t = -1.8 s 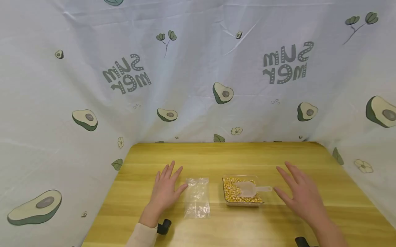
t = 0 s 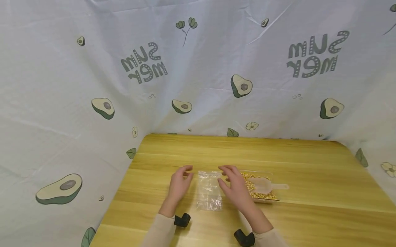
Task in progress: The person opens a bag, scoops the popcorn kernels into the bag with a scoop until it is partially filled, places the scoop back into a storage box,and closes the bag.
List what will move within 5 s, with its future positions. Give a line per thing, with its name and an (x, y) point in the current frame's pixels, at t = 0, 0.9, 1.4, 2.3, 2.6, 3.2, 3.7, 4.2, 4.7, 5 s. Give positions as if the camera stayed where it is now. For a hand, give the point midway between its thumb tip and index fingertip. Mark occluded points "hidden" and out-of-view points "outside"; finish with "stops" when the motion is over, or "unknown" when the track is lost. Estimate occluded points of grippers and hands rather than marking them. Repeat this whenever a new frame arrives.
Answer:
clear plastic zip bag: (210, 191) (210, 191) (210, 191) (208, 194) (207, 194) (208, 196) (210, 195) (215, 192) (224, 185) (226, 184)
left hand: (200, 171) (206, 176) (208, 179) (206, 181) (207, 181) (213, 180) (219, 182) (219, 175) (233, 183) (237, 183)
right hand: (226, 175) (224, 178) (224, 181) (222, 185) (221, 186) (221, 182) (224, 185) (231, 185) (237, 182) (240, 181)

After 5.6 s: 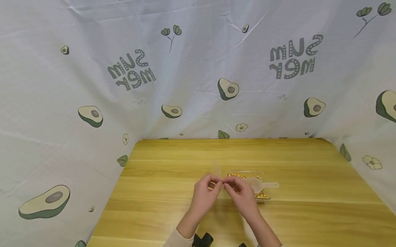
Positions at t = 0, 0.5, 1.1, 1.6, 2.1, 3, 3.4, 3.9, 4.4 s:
left hand: (230, 184) (231, 184) (232, 186) (233, 188) (233, 188) (229, 188) (224, 189) (223, 187) (231, 182)
right hand: (231, 185) (230, 187) (231, 186) (232, 189) (233, 188) (239, 186) (244, 185) (243, 184) (240, 184)

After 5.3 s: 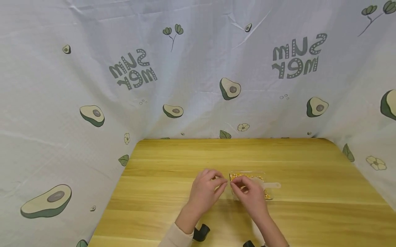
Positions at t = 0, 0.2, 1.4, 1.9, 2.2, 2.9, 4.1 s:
left hand: (235, 185) (232, 182) (227, 182) (228, 182) (225, 181) (226, 182) (222, 179)
right hand: (239, 185) (239, 186) (238, 189) (238, 183) (238, 182) (236, 183) (275, 200)

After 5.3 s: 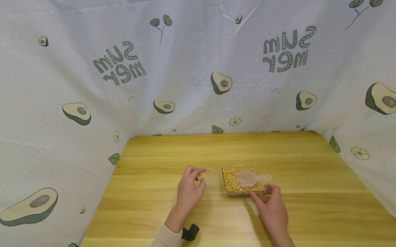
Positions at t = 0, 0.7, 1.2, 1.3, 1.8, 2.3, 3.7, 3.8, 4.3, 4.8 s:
clear plastic zip bag: (210, 180) (206, 176) (206, 171) (206, 171) (206, 172) (207, 172) (210, 174) stops
translucent plastic scoop: (250, 178) (250, 178) (250, 178) (250, 178) (247, 173) (248, 174) (250, 174) (251, 174) (251, 173) (251, 170)
left hand: (212, 176) (208, 172) (208, 167) (208, 167) (209, 167) (210, 169) (213, 171) stops
right hand: (267, 191) (265, 185) (273, 178) (273, 176) (267, 177) (267, 178) (271, 177) (273, 176) stops

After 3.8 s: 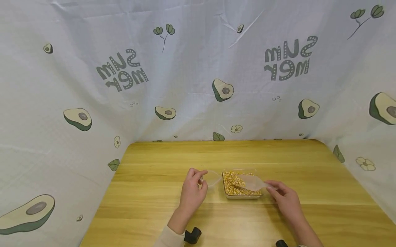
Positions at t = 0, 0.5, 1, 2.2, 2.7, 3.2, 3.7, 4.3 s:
translucent plastic scoop: (252, 183) (253, 182) (253, 179) (235, 175) (231, 176) stops
right hand: (275, 185) (276, 185) (277, 183) (259, 178) (256, 177) (256, 177) (257, 178) (257, 180)

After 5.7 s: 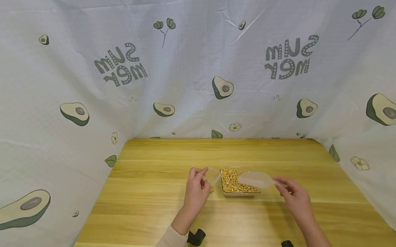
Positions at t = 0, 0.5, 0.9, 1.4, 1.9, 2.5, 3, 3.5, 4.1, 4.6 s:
translucent plastic scoop: (258, 180) (257, 180) (255, 179) (249, 180) (248, 179) (248, 180) (248, 180) (248, 179) (247, 178) (240, 176)
right hand: (283, 181) (281, 181) (279, 181) (270, 182) (270, 183) (271, 184) (271, 184) (271, 184) (273, 182) (267, 180)

